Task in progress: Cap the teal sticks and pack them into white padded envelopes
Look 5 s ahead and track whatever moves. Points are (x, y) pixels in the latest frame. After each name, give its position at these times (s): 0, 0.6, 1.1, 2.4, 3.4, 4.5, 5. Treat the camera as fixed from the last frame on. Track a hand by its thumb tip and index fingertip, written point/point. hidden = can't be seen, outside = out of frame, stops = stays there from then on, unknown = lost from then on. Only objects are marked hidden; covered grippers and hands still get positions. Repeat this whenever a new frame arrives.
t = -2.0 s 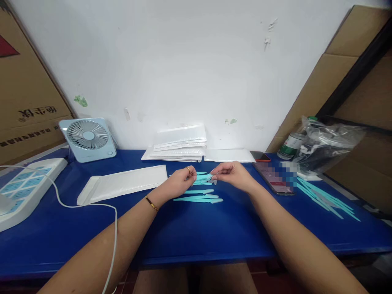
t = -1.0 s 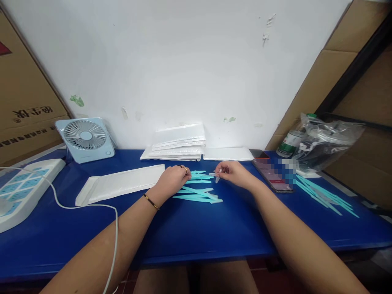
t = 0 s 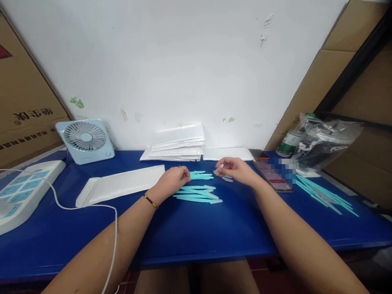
right hand: (219, 171)/(217, 169) (215, 176)/(215, 174) (224, 181)/(225, 180) (230, 179)/(229, 178) (213, 179)/(209, 178) (217, 174)/(214, 174) (222, 169)/(220, 169)

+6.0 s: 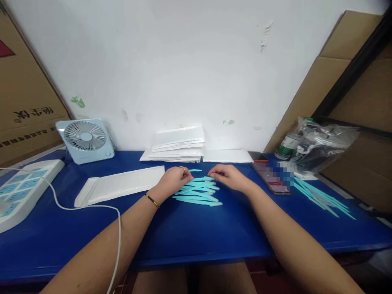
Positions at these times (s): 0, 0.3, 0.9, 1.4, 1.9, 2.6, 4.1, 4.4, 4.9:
white padded envelope: (122, 185) (122, 185) (122, 185) (122, 185) (122, 185) (122, 185) (172, 181) (193, 188) (187, 179)
bunch of teal sticks: (198, 191) (198, 191) (198, 191) (198, 191) (201, 191) (206, 181) (221, 167) (227, 164) (219, 172)
left hand: (192, 176)/(189, 179) (182, 172)/(181, 171) (186, 172)/(184, 174) (189, 172)/(188, 174) (197, 197)/(194, 189) (203, 186)/(200, 182) (159, 151)/(148, 141) (177, 196)/(189, 159) (192, 189)/(192, 171)
right hand: (215, 174)/(210, 175) (224, 172)/(222, 171) (220, 165)/(220, 164) (212, 171)/(212, 171) (208, 200)/(201, 190) (217, 160)/(206, 153) (208, 170)/(207, 170) (217, 169)/(217, 169) (228, 175)/(225, 175)

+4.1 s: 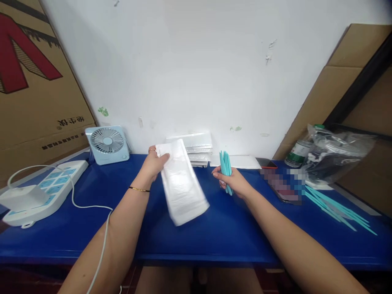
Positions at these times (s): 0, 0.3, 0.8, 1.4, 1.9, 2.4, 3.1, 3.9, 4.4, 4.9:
white padded envelope: (181, 182) (200, 189) (195, 181) (194, 176) (181, 162) (208, 203) (199, 227) (168, 173) (181, 137) (190, 138)
white padded envelope: (238, 162) (238, 162) (238, 162) (238, 162) (238, 162) (238, 162) (238, 162) (238, 162) (238, 162) (229, 162)
left hand: (170, 154)/(160, 146) (185, 197)/(197, 162) (199, 191)/(200, 175) (197, 187)/(202, 165) (194, 163)/(189, 147) (206, 223)/(225, 185) (195, 262)/(198, 257) (172, 232)/(160, 206) (174, 227)/(172, 207) (179, 224)/(178, 206)
right hand: (215, 174)/(214, 174) (224, 173)/(223, 173) (234, 180)/(231, 179) (212, 166)/(208, 163) (179, 118)/(185, 123) (245, 208)/(243, 215) (223, 253)/(221, 251) (208, 150)/(210, 153) (211, 131)/(212, 134) (237, 168)/(234, 164)

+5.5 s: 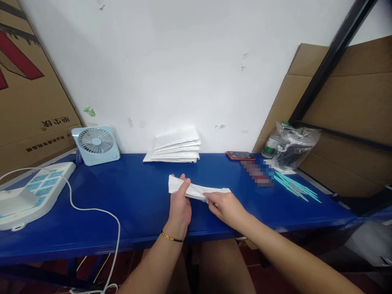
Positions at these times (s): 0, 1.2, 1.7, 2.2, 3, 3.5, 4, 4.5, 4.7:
white padded envelope: (198, 191) (181, 159) (165, 148) (147, 148) (162, 151) (125, 177) (132, 182) stops
bunch of teal sticks: hidden (205, 188) (197, 194) (198, 193) (199, 193) (199, 192) (202, 194) stops
teal stick: hidden hidden hidden (170, 192) (170, 192) (170, 192) (180, 186) (197, 173) (199, 175)
left hand: (189, 179)/(178, 174) (179, 127)/(161, 117) (174, 119)/(156, 101) (167, 138)/(149, 116) (149, 124)/(138, 117) (164, 171)/(154, 148) (172, 189)/(172, 189) (192, 172)/(194, 175) (193, 175)/(196, 177)
right hand: (210, 202)/(201, 198) (201, 195)/(198, 178) (200, 201)/(198, 181) (200, 201)/(198, 181) (200, 201)/(198, 179) (201, 200)/(196, 178) (208, 198)/(200, 193) (205, 173)/(203, 172) (210, 174)/(209, 176)

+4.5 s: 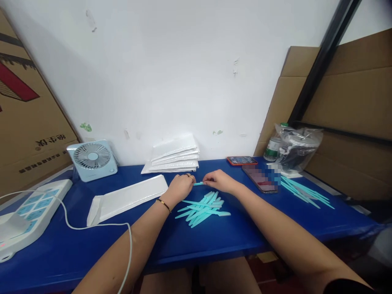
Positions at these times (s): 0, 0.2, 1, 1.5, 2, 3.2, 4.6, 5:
left hand: (192, 183)/(194, 186) (193, 186)/(196, 188) (202, 199)/(199, 199) (196, 195)/(196, 190) (199, 193)/(197, 196) (197, 197)/(194, 196) (200, 204)/(195, 198) (200, 198)/(196, 198)
right hand: (205, 184)/(203, 183) (211, 184)/(211, 186) (210, 196)/(211, 195) (214, 193)/(214, 190) (214, 191)/(216, 189) (216, 193)/(218, 192) (215, 189)/(215, 186) (212, 197)/(213, 198)

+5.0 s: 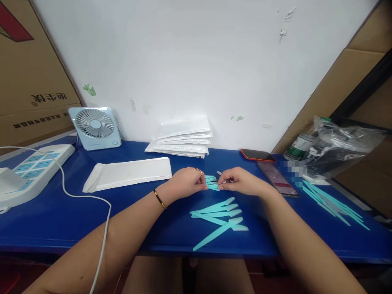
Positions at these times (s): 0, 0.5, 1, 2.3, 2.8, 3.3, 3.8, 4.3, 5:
teal stick: (217, 234) (217, 234) (217, 234) (217, 234) (217, 234) (217, 234) (217, 234) (214, 197) (220, 174)
teal stick: (219, 222) (219, 222) (219, 222) (219, 222) (219, 222) (219, 222) (221, 226) (211, 194) (207, 192)
teal stick: (216, 214) (216, 214) (216, 214) (216, 214) (216, 214) (212, 197) hidden hidden hidden
left hand: (206, 188)/(201, 186) (209, 189)/(203, 187) (205, 186)/(202, 187) (205, 186)/(203, 188) (210, 195)/(205, 191) (208, 198)/(203, 195) (217, 225)/(210, 212) (203, 195)/(199, 195) (209, 178)/(205, 182)
right hand: (220, 188)/(220, 189) (229, 202)/(227, 198) (224, 188)/(226, 187) (226, 192)/(229, 189) (235, 204)/(232, 198) (230, 199)/(230, 198) (234, 192)/(232, 190) (235, 199)/(236, 196) (229, 185)/(229, 185)

